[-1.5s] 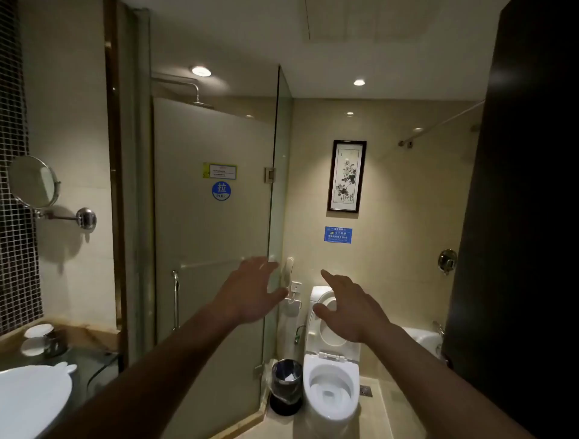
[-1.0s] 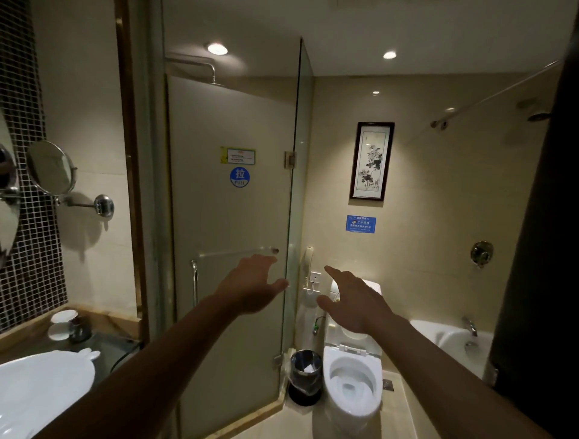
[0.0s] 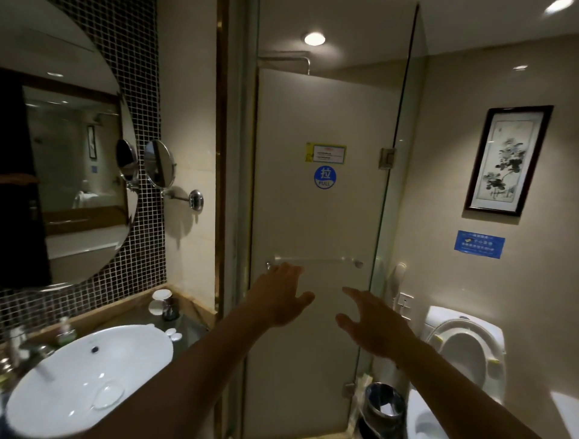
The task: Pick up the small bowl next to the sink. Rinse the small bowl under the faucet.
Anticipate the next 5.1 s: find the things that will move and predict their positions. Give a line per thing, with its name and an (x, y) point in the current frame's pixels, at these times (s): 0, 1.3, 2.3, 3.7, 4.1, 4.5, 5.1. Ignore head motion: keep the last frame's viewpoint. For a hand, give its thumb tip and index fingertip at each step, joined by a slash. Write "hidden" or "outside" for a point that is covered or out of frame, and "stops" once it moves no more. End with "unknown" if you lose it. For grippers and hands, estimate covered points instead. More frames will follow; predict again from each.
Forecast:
small white shell-shaped bowl: (108, 395) (108, 395) (108, 395) (108, 395) (108, 395) (105, 393) (100, 370)
left hand: (313, 291)/(301, 263) (227, 262)/(216, 252) (137, 269)/(127, 262) (79, 311)/(77, 311) (83, 338)/(84, 338) (87, 388)/(88, 392) (87, 367)/(83, 372)
right hand: (335, 312)/(343, 282) (234, 279)/(234, 262) (151, 275)/(148, 268) (93, 318)/(90, 316) (96, 347)/(91, 349) (107, 375)/(104, 382) (107, 359)/(104, 359)

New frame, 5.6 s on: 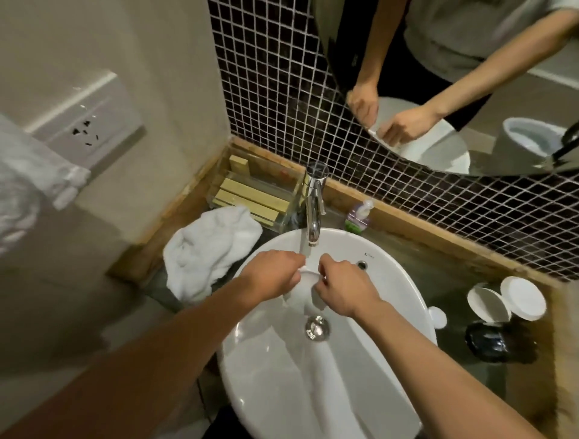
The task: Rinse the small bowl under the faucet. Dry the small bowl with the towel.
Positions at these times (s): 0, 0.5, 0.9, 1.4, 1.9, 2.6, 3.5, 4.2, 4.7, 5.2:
small white shell-shaped bowl: (306, 291) (260, 264) (255, 250) (268, 258) (266, 256) (278, 256) (279, 268) (277, 266) (284, 256) (274, 261)
crumpled white hand towel: (208, 250) (214, 241) (199, 242) (210, 251) (208, 249) (216, 254) (220, 254) (218, 258) (222, 258) (217, 254)
left hand: (297, 268)/(297, 266) (214, 253)/(208, 222) (235, 234)/(231, 222) (249, 261)/(249, 254) (252, 238)/(246, 230) (268, 259)/(265, 250) (264, 253)/(263, 245) (264, 262)/(261, 255) (282, 253)/(280, 250) (255, 252)/(258, 240)
right hand: (320, 279)/(323, 272) (278, 256)/(281, 256) (276, 242)/(276, 246) (281, 252)/(280, 253) (277, 252)/(277, 254) (290, 253)/(283, 255) (296, 258)/(298, 261) (295, 259)/(292, 262) stops

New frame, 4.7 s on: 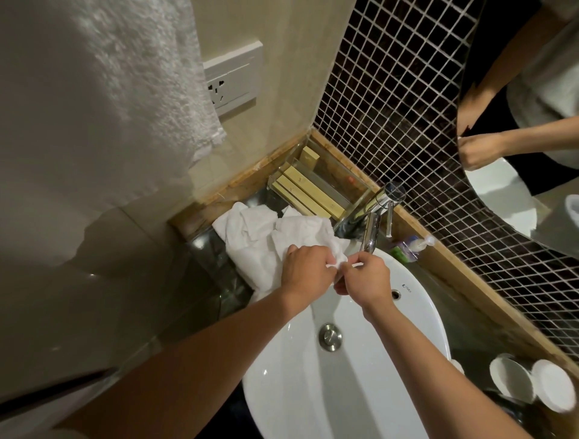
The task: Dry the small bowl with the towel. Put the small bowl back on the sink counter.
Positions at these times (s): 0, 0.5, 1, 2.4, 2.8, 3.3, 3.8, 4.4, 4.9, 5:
small white shell-shaped bowl: (335, 264) (323, 265) (318, 259) (318, 252) (326, 247) (394, 296) (479, 330) (467, 326) (461, 323) (462, 323)
crumpled white hand towel: (273, 244) (269, 238) (259, 233) (261, 228) stops
left hand: (335, 261)/(332, 257) (308, 250)/(313, 239) (290, 242)/(302, 225) (274, 250)/(279, 221) (312, 225)/(312, 225) (379, 274)/(383, 275) (480, 316)/(477, 302) (468, 319)/(456, 312) (460, 316)/(448, 310) (460, 317)/(448, 312)
right hand: (347, 271)/(343, 271) (344, 270)/(342, 271) (343, 265)/(339, 269) (343, 258)/(340, 257) (350, 255)/(347, 254) (420, 310)/(422, 302) (513, 348)/(512, 340) (487, 332)/(484, 335) (480, 331)/(476, 334) (480, 331)/(480, 334)

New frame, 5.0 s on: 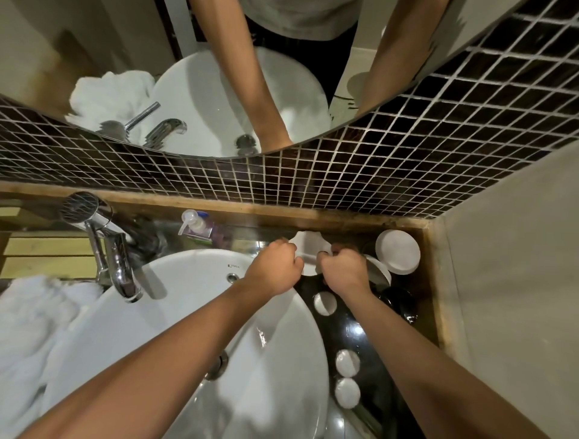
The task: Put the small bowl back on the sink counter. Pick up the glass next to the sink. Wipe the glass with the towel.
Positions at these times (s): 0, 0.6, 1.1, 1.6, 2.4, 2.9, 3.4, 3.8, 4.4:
small round white soap: (325, 303) (325, 303) (325, 303) (316, 285) (302, 257) (300, 255) (298, 253) stops
small round white soap: (347, 363) (347, 363) (347, 363) (344, 364) (322, 291) (316, 276) (311, 261) (318, 258) (318, 258)
small round white soap: (347, 393) (347, 393) (347, 393) (347, 393) (347, 393) (347, 393) (347, 393) (347, 393) (340, 368)
left hand: (295, 254)/(291, 252) (297, 258)/(295, 243) (327, 313)/(328, 299) (329, 318)/(339, 295) (303, 265)/(311, 247) (301, 261)/(307, 245) (304, 267)/(307, 252) (321, 330)/(324, 308) (343, 392)/(351, 364)
right hand: (321, 251)/(327, 250) (322, 253)/(333, 249) (338, 308)/(345, 285) (340, 370)/(347, 346) (321, 294)/(323, 274) (310, 258)/(311, 258) (316, 267)/(321, 246) (332, 340)/(338, 322) (343, 398)/(348, 375)

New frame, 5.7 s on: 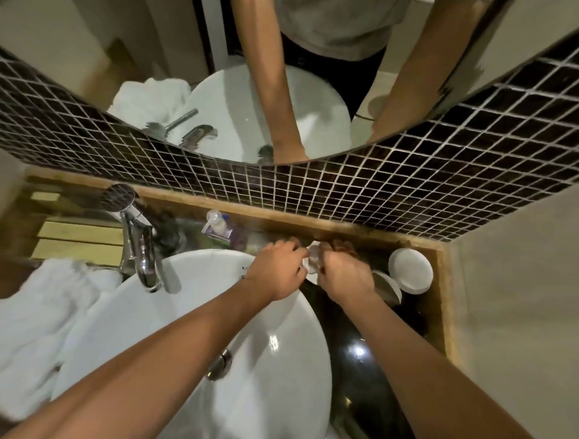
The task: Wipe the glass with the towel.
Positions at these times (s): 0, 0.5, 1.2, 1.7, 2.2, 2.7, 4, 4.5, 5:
small round white soap: (314, 258) (328, 262) (327, 261) (334, 259) (328, 257) (337, 263) (327, 260) stops
left hand: (306, 264)/(308, 251) (316, 269)/(318, 248) (316, 263)/(314, 242) (331, 266)/(331, 245) (325, 264)/(328, 243) (329, 280)/(333, 246) (321, 271)/(313, 244) (331, 270)/(327, 251) (325, 273)/(320, 242)
right hand: (321, 264)/(318, 249) (333, 270)/(333, 260) (337, 273)/(336, 255) (334, 264)/(338, 249) (331, 267)/(335, 246) (344, 251)/(329, 251) (338, 257)/(334, 257) (336, 254)/(333, 256) (331, 253)/(333, 247)

